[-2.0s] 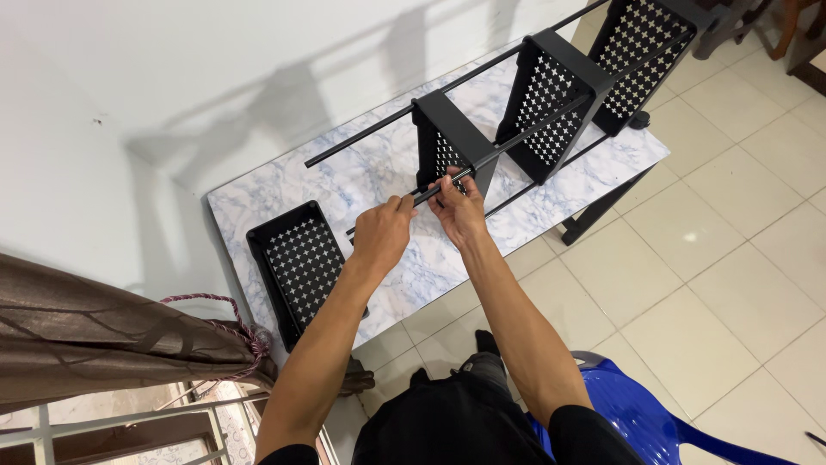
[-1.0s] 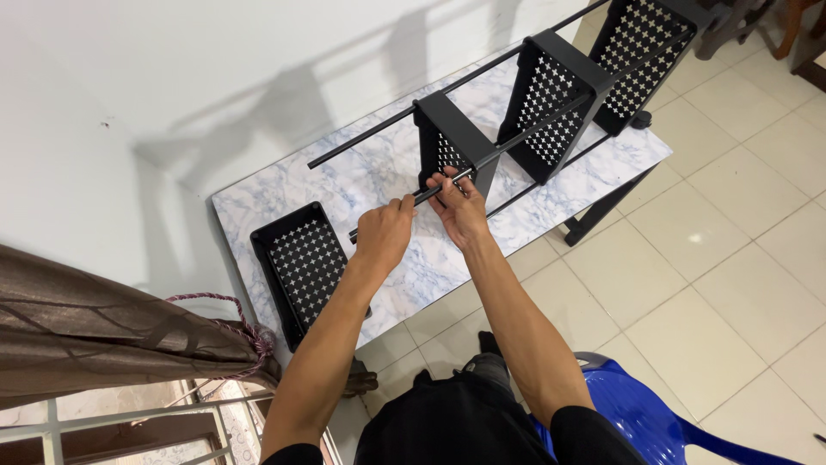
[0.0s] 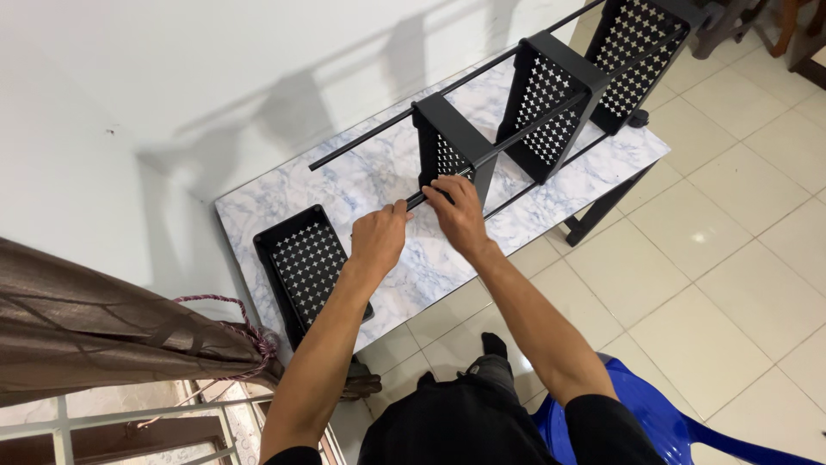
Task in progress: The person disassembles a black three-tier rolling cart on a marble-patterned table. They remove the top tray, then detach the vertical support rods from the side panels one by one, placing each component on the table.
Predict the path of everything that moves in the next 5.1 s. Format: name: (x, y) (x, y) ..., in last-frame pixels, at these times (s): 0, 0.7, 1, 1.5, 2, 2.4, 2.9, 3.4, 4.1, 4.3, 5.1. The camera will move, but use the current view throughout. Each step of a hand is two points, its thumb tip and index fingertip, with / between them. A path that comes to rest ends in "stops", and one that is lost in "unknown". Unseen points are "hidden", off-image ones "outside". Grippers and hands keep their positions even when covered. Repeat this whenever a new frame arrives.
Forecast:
left hand: (410, 214)/(399, 217) (401, 216)/(392, 214) (399, 221)/(389, 207) stops
right hand: (430, 200)/(427, 188) (428, 198)/(428, 185) (432, 192)/(426, 185) (423, 202)/(426, 185) (426, 197)/(423, 187) (426, 197)/(421, 186) (423, 202)/(420, 188) (428, 197)/(420, 186) (437, 186)/(433, 178) stops

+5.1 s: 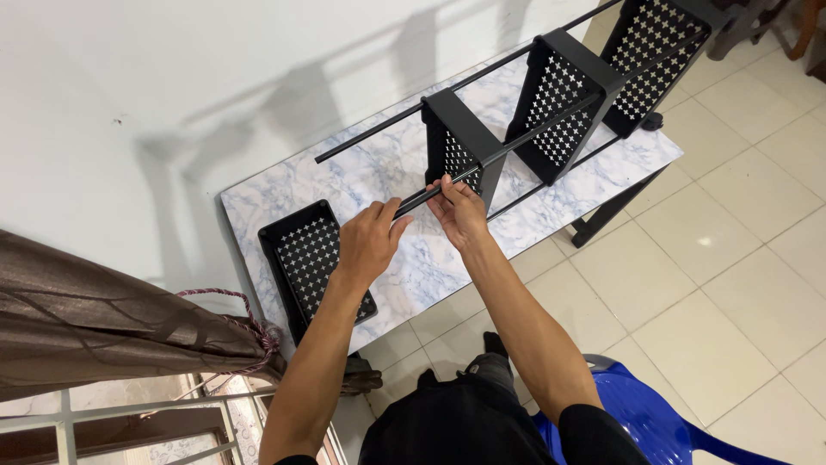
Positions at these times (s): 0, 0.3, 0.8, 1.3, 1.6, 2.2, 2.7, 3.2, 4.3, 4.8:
right hand: (448, 178)/(446, 185) (451, 178)/(444, 173) (450, 177)/(448, 181) (453, 177)/(450, 179) (453, 176)/(452, 183) (453, 177)/(450, 181) (450, 181)/(449, 173) (449, 178)/(456, 184) (434, 197)/(430, 185) (439, 196)/(431, 189)

